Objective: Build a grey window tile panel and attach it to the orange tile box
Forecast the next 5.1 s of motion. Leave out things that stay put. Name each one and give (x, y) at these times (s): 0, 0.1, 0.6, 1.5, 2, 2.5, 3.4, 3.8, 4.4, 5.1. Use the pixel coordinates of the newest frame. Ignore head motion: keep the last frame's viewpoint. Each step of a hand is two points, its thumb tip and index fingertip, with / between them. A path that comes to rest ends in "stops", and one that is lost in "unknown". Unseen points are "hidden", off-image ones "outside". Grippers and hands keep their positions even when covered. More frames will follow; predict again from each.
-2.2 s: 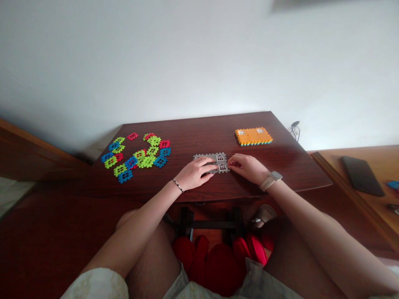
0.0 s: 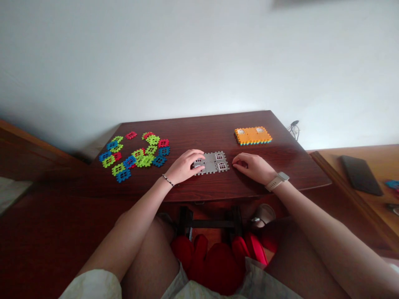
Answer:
left hand: (203, 166)/(206, 161) (198, 163)/(198, 162) (188, 168)/(188, 170) (191, 169)/(192, 171) (192, 168)/(193, 171) (191, 167)/(192, 169) (191, 163)/(192, 164) (192, 163)/(193, 166) (192, 165)/(193, 167) (205, 180)/(207, 161)
right hand: (235, 165)/(234, 166) (234, 165)/(233, 166) (231, 164)/(231, 166) (230, 165)/(230, 167) (230, 166)/(230, 167) (233, 162)/(232, 164) (228, 160)/(228, 160) (228, 161)/(228, 162) (230, 162)/(229, 163) (221, 178)/(215, 166)

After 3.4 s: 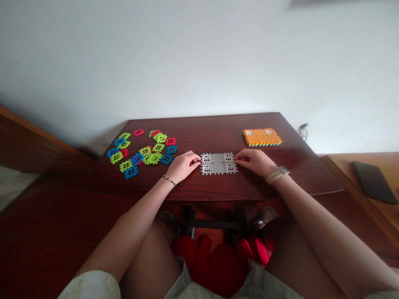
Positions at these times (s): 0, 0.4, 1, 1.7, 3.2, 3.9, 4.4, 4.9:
left hand: (199, 163)/(199, 164) (199, 163)/(200, 166) (199, 164)/(200, 167) (213, 181)/(215, 161) (212, 178)/(216, 169) (213, 179)/(214, 159) (212, 179)/(213, 152) (215, 181)/(218, 154)
right hand: (236, 161)/(236, 162) (236, 162)/(236, 164) (238, 163)/(237, 165) (229, 179)/(223, 167) (229, 177)/(220, 171) (228, 178)/(222, 162) (227, 178)/(224, 155) (271, 160)/(273, 141)

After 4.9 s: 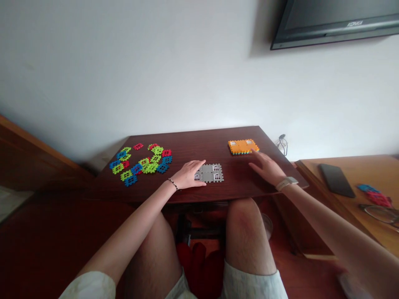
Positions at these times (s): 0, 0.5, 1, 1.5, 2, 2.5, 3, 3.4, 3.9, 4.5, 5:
grey window tile panel: (208, 173) (208, 172) (222, 159) (242, 144) stops
left hand: (205, 185)/(206, 162) (206, 182)/(208, 161) (220, 169)/(221, 149) (240, 151)/(238, 134) (245, 151)/(242, 136) (245, 153)/(241, 135) (241, 154)/(238, 136) stops
right hand: (250, 164)/(250, 149) (263, 161)/(262, 154) stops

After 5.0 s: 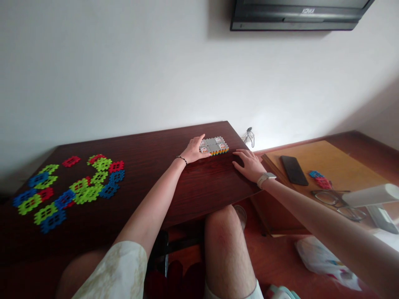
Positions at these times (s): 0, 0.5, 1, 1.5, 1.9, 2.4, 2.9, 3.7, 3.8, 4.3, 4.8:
left hand: (209, 155)/(206, 135) (196, 141)/(194, 133) (201, 144)/(198, 138) (201, 147)/(199, 138) (200, 147)/(199, 139) (200, 147)/(199, 139) (192, 145)/(195, 146) (195, 152)/(199, 150) (195, 152)/(200, 151) (196, 152)/(199, 151) (199, 154)/(199, 151)
right hand: (234, 162)/(232, 154) (234, 162)/(232, 154) (233, 162)/(232, 154) (234, 162)/(232, 154) (233, 162)/(232, 154) (233, 162)/(232, 154) (233, 162)/(232, 154) (233, 147)/(227, 144) (233, 147)/(227, 144) stops

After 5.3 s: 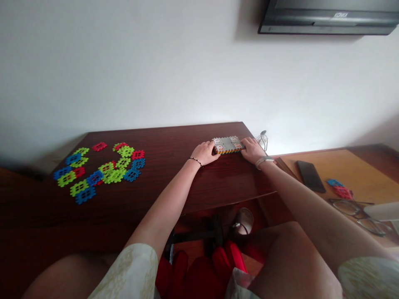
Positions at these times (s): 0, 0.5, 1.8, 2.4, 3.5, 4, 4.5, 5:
left hand: (219, 154)/(215, 148) (217, 154)/(215, 148) (215, 151)/(215, 150) (215, 151)/(214, 150) (211, 154)/(209, 151) (155, 171)/(158, 168) (124, 178)/(120, 165) (124, 179)/(122, 165)

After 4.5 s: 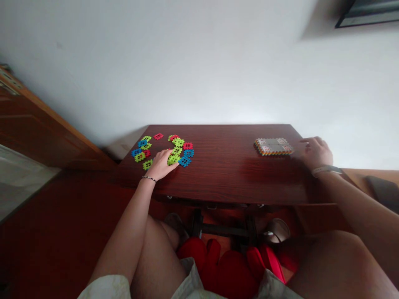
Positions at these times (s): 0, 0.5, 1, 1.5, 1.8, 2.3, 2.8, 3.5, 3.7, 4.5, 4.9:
lime green lattice tile: (174, 159) (174, 160) (174, 159) (173, 159) (173, 157) (202, 156) (232, 167) (231, 160) (231, 160) (228, 162) (230, 167)
left hand: (177, 163)/(174, 152) (177, 165)/(176, 152) (178, 164)/(178, 153) (176, 164)/(176, 152) (177, 161)/(176, 147) (203, 162)/(206, 145) (229, 172)/(243, 155) (224, 160)/(230, 155) (229, 165)/(233, 155) (226, 167)/(227, 159) (228, 173)/(226, 165)

